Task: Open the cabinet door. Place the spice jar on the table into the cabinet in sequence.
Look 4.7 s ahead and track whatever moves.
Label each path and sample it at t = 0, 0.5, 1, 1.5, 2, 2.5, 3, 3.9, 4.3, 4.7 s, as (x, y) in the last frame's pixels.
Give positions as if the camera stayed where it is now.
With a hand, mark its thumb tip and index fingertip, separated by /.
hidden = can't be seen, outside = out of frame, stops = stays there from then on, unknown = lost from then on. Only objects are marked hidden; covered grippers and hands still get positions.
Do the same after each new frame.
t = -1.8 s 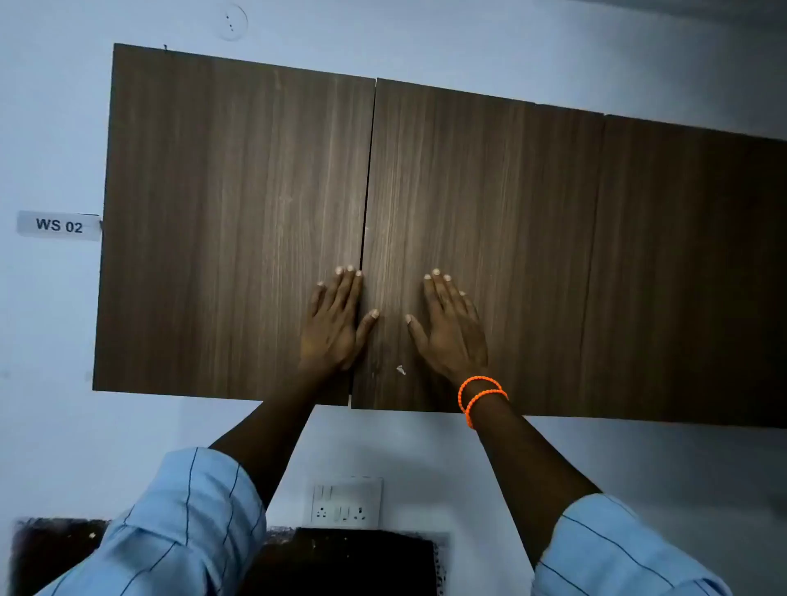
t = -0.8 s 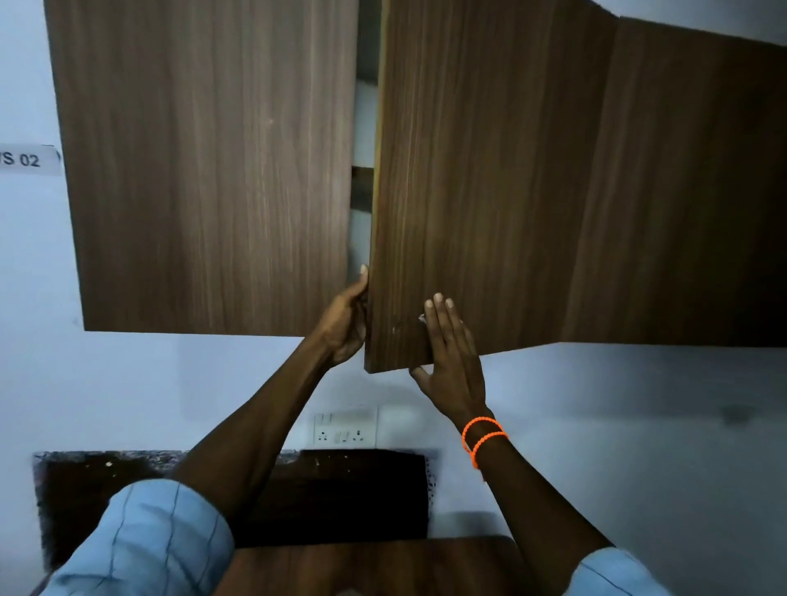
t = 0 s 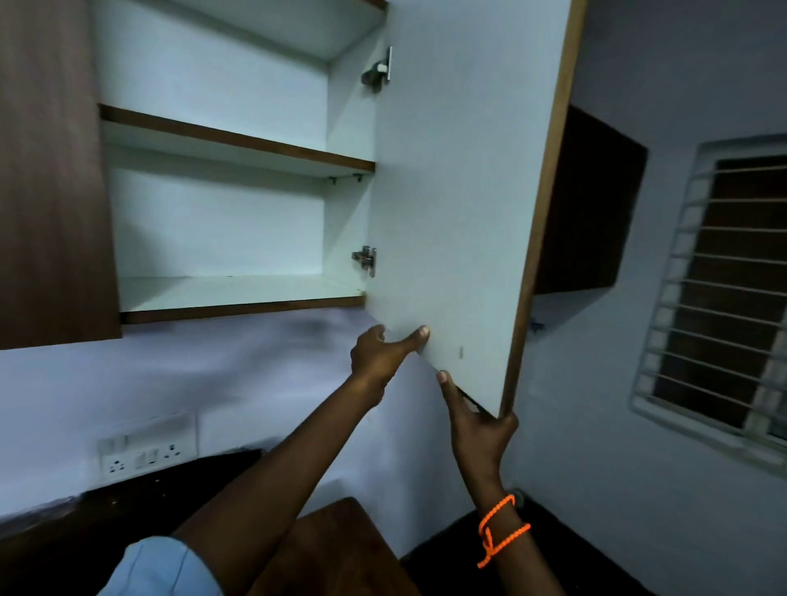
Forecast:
right-hinged wooden cabinet door: (465, 184) (497, 174) (415, 214) stops
left-hinged wooden cabinet door: (54, 172) (54, 172) (54, 172) outside outside hidden hidden hidden hidden hidden
left hand: (428, 329)/(390, 330) (460, 338)/(451, 349) (222, 283)/(217, 276) (65, 245)/outside outside unknown
right hand: (445, 377)/(466, 364) (491, 363)/(490, 368) (242, 341)/(233, 342) (117, 306)/(99, 328) outside unknown

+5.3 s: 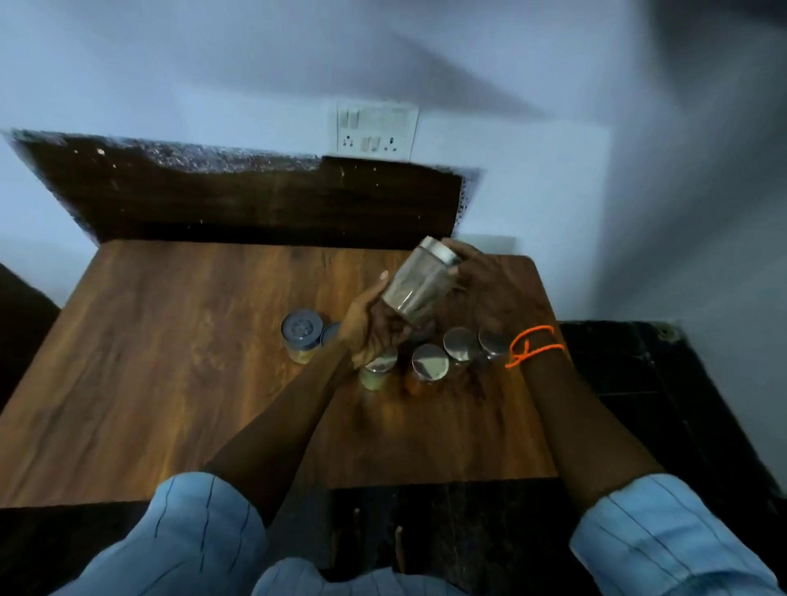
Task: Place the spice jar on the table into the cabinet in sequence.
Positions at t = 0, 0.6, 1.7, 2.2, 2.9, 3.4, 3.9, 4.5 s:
steel-lidded jar of brown spice: (421, 280) (443, 137) (575, 3) outside outside stops
steel-lidded jar of red chilli powder: (429, 367) (429, 367) (429, 367) (429, 367) (429, 367) (429, 367) (427, 367) (449, 267)
left hand: (390, 278)/(414, 290) (428, 156)/(424, 125) (585, 44)/outside outside outside (506, 238)/(504, 235) (397, 340)/(400, 351) (423, 261)/(447, 276)
right hand: (455, 274)/(445, 250) (479, 138)/(479, 107) outside outside outside (513, 254)/(513, 240) (421, 372)/(426, 346) (486, 256)/(479, 241)

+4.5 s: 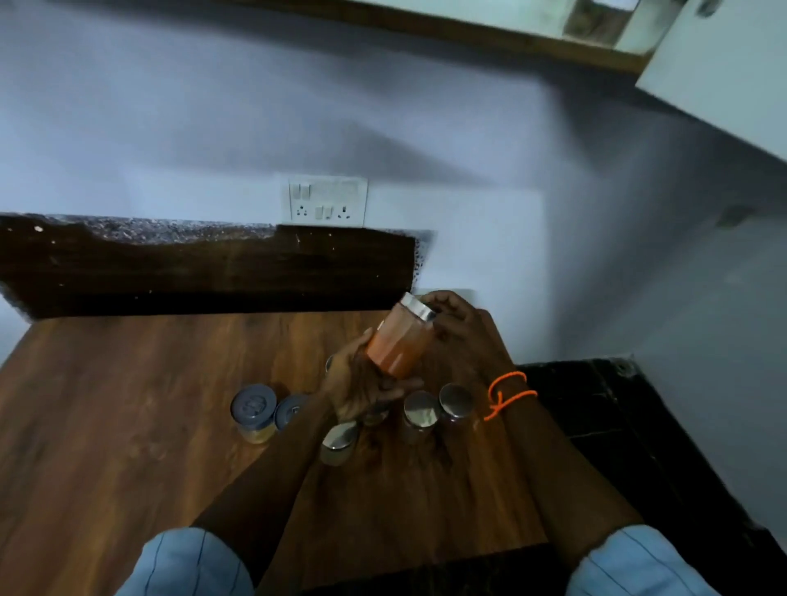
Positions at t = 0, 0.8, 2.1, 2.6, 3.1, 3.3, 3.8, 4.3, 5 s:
steel-lidded jar of red chilli powder: (401, 337) (465, 197) outside outside stops
steel-lidded jar of dark whole spice: (421, 414) (421, 414) (421, 414) (421, 414) (421, 414) (421, 414) (420, 405) (414, 315) (455, 176)
left hand: (373, 335)/(399, 345) (454, 211)/(449, 180) (552, 9)/outside (558, 6)/outside (446, 298)/(444, 264) (393, 354)/(382, 351) (390, 379)/(389, 386) (393, 311)/(409, 320) (449, 198)/(439, 167)
right hand: (434, 326)/(427, 311) (496, 193)/(512, 153) outside (578, 37)/(582, 14) (468, 299)/(463, 294) (468, 354)/(463, 345) (413, 418)/(418, 386) (442, 314)/(443, 278) (480, 184)/(481, 153)

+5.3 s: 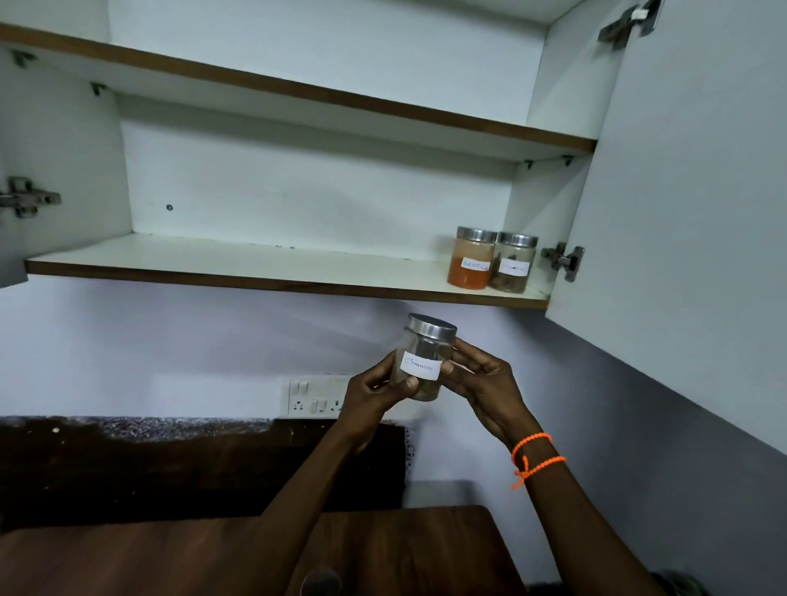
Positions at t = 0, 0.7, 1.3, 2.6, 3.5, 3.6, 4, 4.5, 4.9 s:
steel-lidded jar of dark whole spice: (423, 358) (439, 259) (434, 253) hidden (433, 253) stops
steel-lidded jar of black pepper: hidden hidden hidden outside (400, 398) (397, 377) (385, 337) (392, 256) (396, 251)
left hand: (415, 379)/(409, 350) (438, 278)/(429, 257) (430, 273)/(408, 283) outside (396, 411)/(382, 379) (391, 390)/(379, 357) (379, 348)/(370, 313) (392, 262)/(378, 259) (391, 267)/(372, 274)
right hand: (443, 367)/(446, 339) (458, 268)/(463, 249) (444, 283)/(441, 275) outside (419, 420)/(424, 391) (416, 401)/(421, 371) (405, 360)/(410, 328) (414, 271)/(417, 255) (406, 279)/(406, 286)

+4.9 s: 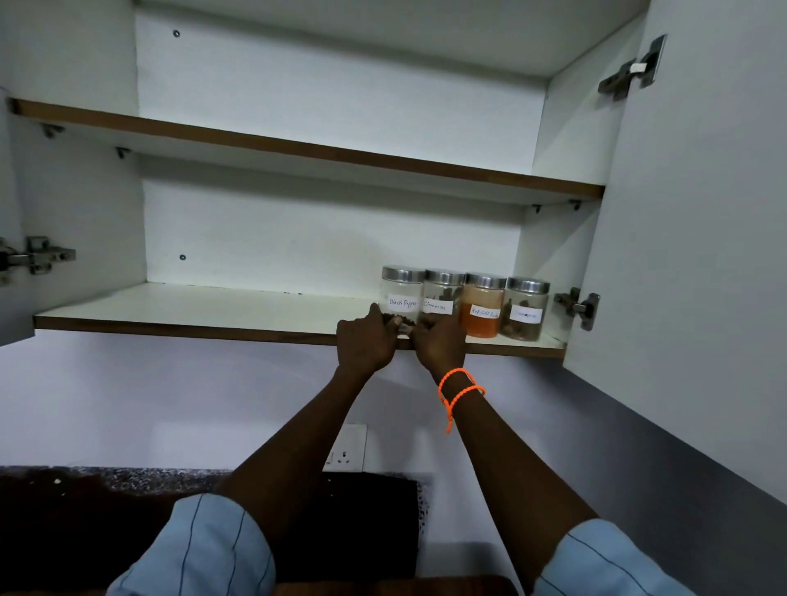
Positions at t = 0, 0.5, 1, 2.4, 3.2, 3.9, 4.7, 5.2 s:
grey-lidded jar of garam masala: outside outside outside (389, 527) (385, 396) (373, 360) (351, 298) (354, 297)
left hand: (396, 316)/(377, 323) (383, 358)/(363, 326) outside (369, 534)/(379, 530) (389, 427)/(357, 384) (388, 397)/(345, 351) (348, 312)/(337, 306) (341, 361)/(323, 330)
right hand: (411, 328)/(412, 336) (414, 369)/(415, 349) outside (409, 517)/(395, 510) (417, 393)/(413, 372) (409, 361)/(401, 352) (363, 315)/(363, 323) (367, 370)/(369, 345)

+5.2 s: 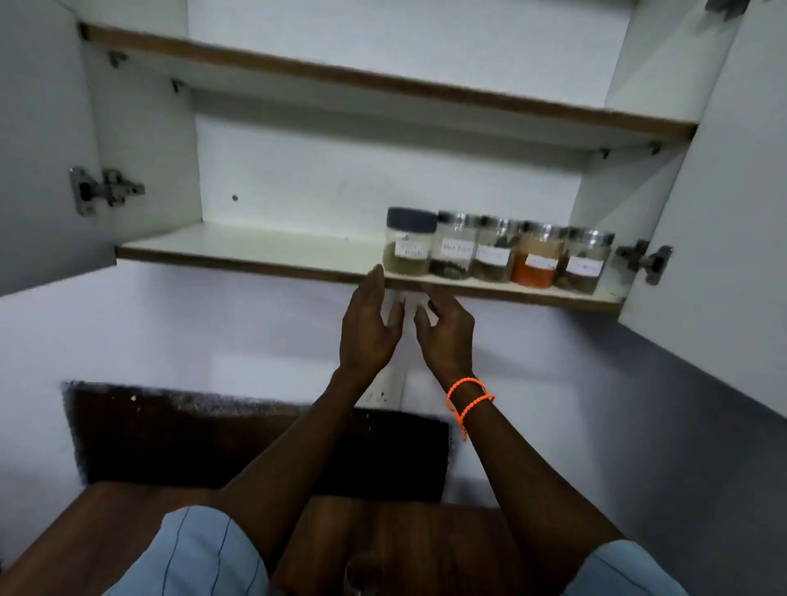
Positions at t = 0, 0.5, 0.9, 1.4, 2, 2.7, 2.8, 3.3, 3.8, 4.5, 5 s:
steel-lidded jar of green fennel seeds: outside outside outside (355, 555) (360, 370) (362, 306) (362, 301) (352, 227) (356, 239) (356, 242) hidden
left hand: (397, 301)/(381, 270) outside/(343, 593) outside (328, 548)/(356, 559) (352, 409)/(344, 380) (351, 334)/(347, 308) (352, 329)/(346, 303) (347, 247)/(339, 223) (350, 255)/(340, 242) (321, 494)/(305, 492) (317, 560)/(313, 553)
right hand: (422, 311)/(424, 288) outside/(365, 583) outside (372, 528)/(366, 508) (371, 399)/(379, 363) (377, 335)/(383, 291) (377, 329)/(382, 285) (371, 255)/(371, 243) (376, 279)/(371, 264) (361, 516)/(366, 490) (339, 584)/(357, 545)

